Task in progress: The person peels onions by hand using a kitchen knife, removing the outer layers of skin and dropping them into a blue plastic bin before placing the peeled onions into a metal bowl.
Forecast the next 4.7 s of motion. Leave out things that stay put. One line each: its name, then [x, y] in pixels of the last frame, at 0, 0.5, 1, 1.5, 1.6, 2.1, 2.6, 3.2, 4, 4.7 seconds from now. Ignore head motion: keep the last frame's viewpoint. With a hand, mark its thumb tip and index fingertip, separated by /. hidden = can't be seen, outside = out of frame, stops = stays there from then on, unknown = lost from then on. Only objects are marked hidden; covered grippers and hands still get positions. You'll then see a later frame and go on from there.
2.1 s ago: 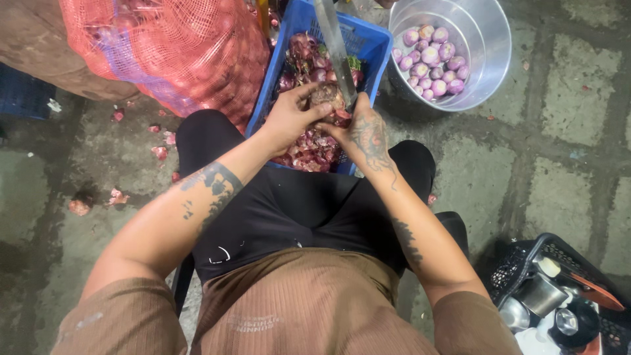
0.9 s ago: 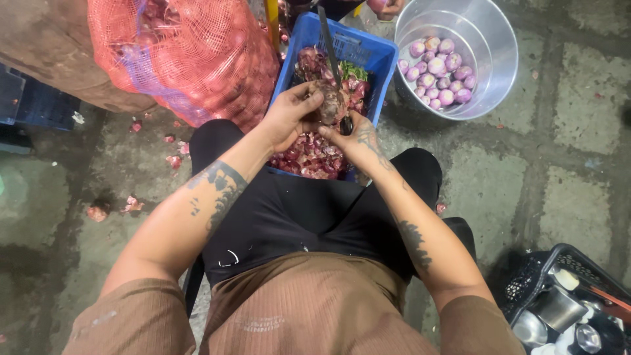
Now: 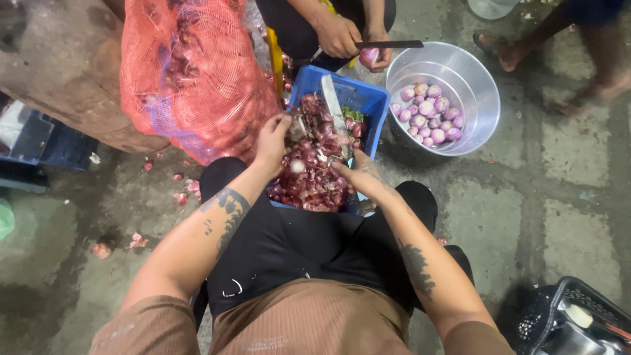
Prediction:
long kitchen knife: [341, 133] [338, 107] [341, 110] [351, 114] [345, 117] [325, 131] [330, 127] [334, 132] [341, 126] [383, 131]
pale purple onion: [297, 166] [307, 133] [305, 131] [301, 125] [302, 125] [299, 123] [315, 133] [319, 139] [333, 149] [345, 141]
left hand: [289, 120]/[291, 114] [308, 132]/[314, 122] [313, 139]/[308, 126] [303, 130]/[300, 119] [301, 127]/[301, 116] [293, 116]/[299, 114] [311, 127]/[323, 133] [315, 128]/[326, 136] [329, 154]/[328, 135] [326, 144]/[323, 134]
right hand: [336, 166]/[343, 155] [349, 145]/[356, 132] [352, 139]/[359, 139] [352, 147]/[365, 140] [350, 147]/[359, 141] [343, 155]/[348, 157] [344, 155]/[343, 147] [353, 148]/[354, 144] [334, 161]/[336, 143] [359, 138]/[352, 140]

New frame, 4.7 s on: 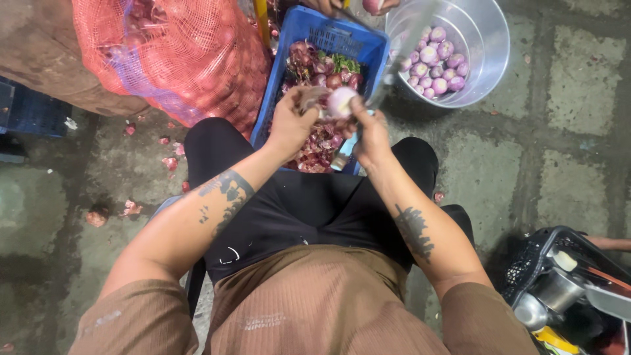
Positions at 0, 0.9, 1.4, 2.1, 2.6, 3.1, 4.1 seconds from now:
long kitchen knife: [383, 91] [384, 82] [474, 95] [480, 96] [484, 98] [475, 95] [466, 90]
pale purple onion: [341, 103] [355, 95] hidden hidden hidden hidden hidden
left hand: [320, 107]/[316, 95] [298, 89]/[271, 59] [272, 78]/[265, 67] [177, 82]/[171, 59] [156, 46]/[143, 46] [166, 43]/[157, 42] [165, 48]/[145, 49]
right hand: [357, 99]/[348, 102] [364, 96]/[363, 97] [490, 74]/[477, 74] [477, 85]/[466, 84] [479, 87]/[469, 84] [468, 87]/[459, 85] [456, 86]/[448, 82]

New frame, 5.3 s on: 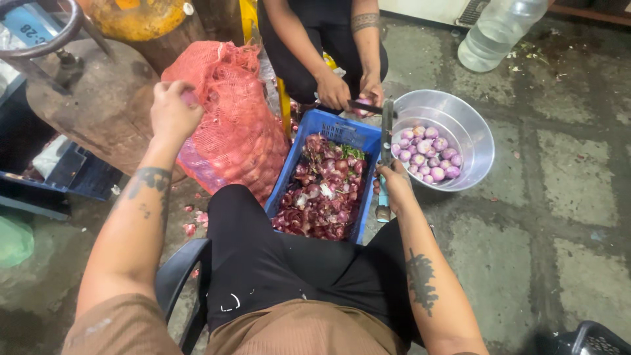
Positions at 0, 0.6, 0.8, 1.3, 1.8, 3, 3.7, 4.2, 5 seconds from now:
long kitchen knife: [385, 158] [434, 126] [427, 126] [348, 186] [346, 194] [365, 168] [327, 158] [326, 157] [317, 158]
red onion: [187, 100] [184, 121] [208, 131] [282, 174] [286, 172] [285, 187] [312, 176] [317, 177] [315, 180]
left hand: [199, 105]/[190, 84] [200, 123]/[177, 101] [225, 138]/[208, 113] [296, 174]/[289, 170] [295, 174]/[291, 167] [290, 180]/[290, 173] [312, 176]/[316, 164] [322, 184]/[323, 162] [306, 158]/[323, 160]
right hand: [378, 167]/[380, 163] [403, 147]/[419, 141] [398, 154]/[409, 145] [361, 198]/[359, 190] [357, 204]/[359, 193] [353, 182]/[355, 172] [316, 198]/[334, 175] [312, 199]/[338, 179] [314, 194]/[323, 184]

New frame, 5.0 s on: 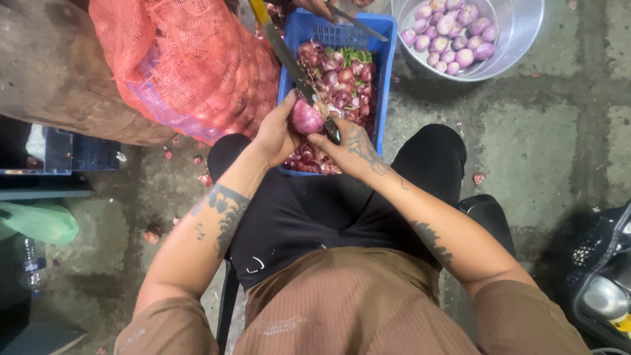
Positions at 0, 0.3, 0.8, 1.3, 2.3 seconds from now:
long kitchen knife: [304, 87] [309, 110] [349, 92] [319, 75] [317, 92]
red onion: [308, 116] [300, 100] [300, 113] [311, 109] [318, 121]
left hand: [290, 89]/[313, 87] [285, 91]/[298, 83] [287, 95]/[299, 97] [313, 113]/[313, 89] [324, 125]/[322, 105]
right hand: [309, 135]/[319, 119] [303, 152]/[308, 139] [343, 118]/[361, 90] [312, 138]/[337, 96] [314, 144]/[340, 111]

